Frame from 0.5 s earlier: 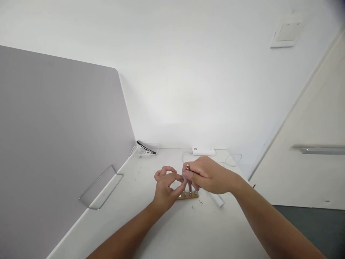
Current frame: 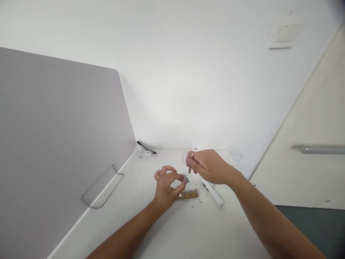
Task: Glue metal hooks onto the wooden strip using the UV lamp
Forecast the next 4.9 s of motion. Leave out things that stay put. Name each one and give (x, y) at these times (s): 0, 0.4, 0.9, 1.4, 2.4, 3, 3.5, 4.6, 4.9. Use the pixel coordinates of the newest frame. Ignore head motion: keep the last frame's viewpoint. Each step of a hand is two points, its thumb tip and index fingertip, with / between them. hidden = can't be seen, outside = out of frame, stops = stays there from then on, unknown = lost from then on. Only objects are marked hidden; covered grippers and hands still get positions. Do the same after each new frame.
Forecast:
thin pink pen tool: (191, 160) (187, 168) (190, 171) (192, 160) (193, 173) (189, 161) (188, 171) (190, 163) (192, 163)
right hand: (189, 161)/(192, 171) (183, 169)/(188, 182) (185, 170)/(193, 183) (189, 160)/(194, 171) (189, 168)/(196, 181) (187, 160)/(187, 170) (184, 170)/(189, 183) (187, 161)/(187, 172) (189, 162)/(194, 174)

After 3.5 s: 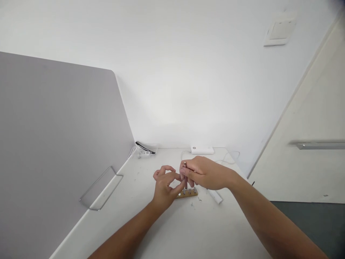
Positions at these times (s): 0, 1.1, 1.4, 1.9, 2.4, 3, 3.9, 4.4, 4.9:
thin pink pen tool: (185, 170) (187, 163) (190, 163) (186, 163) (186, 162) (211, 164) (208, 157) (200, 165) (193, 161)
right hand: (182, 169)/(187, 183) (184, 161)/(185, 172) (187, 161)/(192, 173) (184, 160)/(183, 170) (183, 162)/(183, 170) (208, 163)/(206, 174) (203, 156)/(206, 167) (196, 167)/(198, 174) (191, 161)/(187, 171)

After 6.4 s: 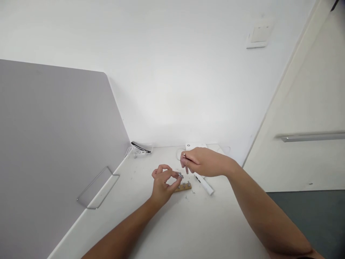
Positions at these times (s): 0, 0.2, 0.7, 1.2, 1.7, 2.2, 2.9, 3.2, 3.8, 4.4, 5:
thin pink pen tool: (185, 162) (179, 160) (184, 162) (183, 171) (179, 162) (185, 162) (186, 170) (180, 162) (184, 160) (187, 175) (180, 164)
right hand: (183, 161)/(187, 170) (177, 161)/(177, 170) (182, 160)/(185, 170) (181, 169)/(187, 178) (177, 162)/(178, 172) (182, 160)/(188, 169) (183, 166)/(193, 174) (177, 161)/(179, 171) (182, 159)/(188, 168) (184, 171)/(189, 180) (176, 165)/(177, 175)

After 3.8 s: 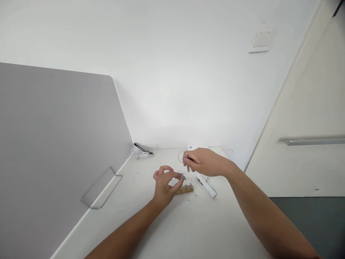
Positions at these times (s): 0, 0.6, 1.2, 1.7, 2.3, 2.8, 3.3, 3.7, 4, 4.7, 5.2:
thin pink pen tool: (187, 161) (190, 176) (182, 165) (186, 163) (187, 173) (181, 167) (184, 160) (186, 174) (183, 160) (184, 157) (186, 170)
right hand: (184, 160)/(190, 169) (187, 172)/(192, 181) (179, 165)/(179, 176) (184, 161)/(188, 170) (185, 169)/(192, 179) (179, 168)/(181, 178) (182, 158)/(184, 168) (181, 169)/(191, 180) (181, 158)/(182, 167) (183, 154)/(184, 164) (182, 165)/(190, 176)

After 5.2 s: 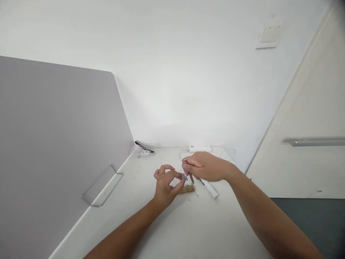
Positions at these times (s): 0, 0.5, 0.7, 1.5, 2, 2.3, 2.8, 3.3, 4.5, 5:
thin pink pen tool: (189, 170) (184, 168) (189, 178) (190, 176) (182, 169) (189, 170) (183, 173) (186, 159) (189, 166) (190, 166)
right hand: (184, 165)/(192, 176) (181, 170)/(184, 182) (184, 172)/(193, 183) (185, 170)/(194, 181) (181, 172)/(185, 184) (186, 166)/(193, 176) (181, 175)/(185, 187) (184, 158)/(185, 169) (187, 166)/(195, 174) (188, 166)/(185, 175)

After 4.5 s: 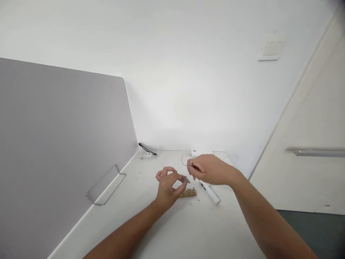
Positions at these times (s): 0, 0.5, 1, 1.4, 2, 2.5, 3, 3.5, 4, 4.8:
thin pink pen tool: (192, 169) (194, 169) (189, 166) (207, 171) (208, 171) (205, 171) (202, 173) (200, 176) (199, 176) (196, 178)
small metal stand with gray-blue tip: (185, 179) (184, 177) (183, 176) (181, 174) (184, 179) (184, 179) (181, 177) (182, 180) (182, 190) (181, 190)
left hand: (183, 180)/(183, 184) (182, 179)/(183, 181) (181, 177)/(182, 179) (179, 176)/(181, 177) (182, 180)/(183, 183) (182, 182)/(184, 183) (178, 179)/(182, 180) (181, 182)/(181, 182) (181, 191)/(183, 193) (177, 191)/(179, 193)
right hand: (190, 168)/(198, 177) (191, 168)/(188, 177) (193, 167)/(188, 169) (209, 176)/(203, 167) (208, 175)/(204, 171) (206, 179)/(200, 173) (203, 181)/(197, 177) (201, 182)/(195, 179) (200, 183)/(195, 180) (198, 185)/(193, 183)

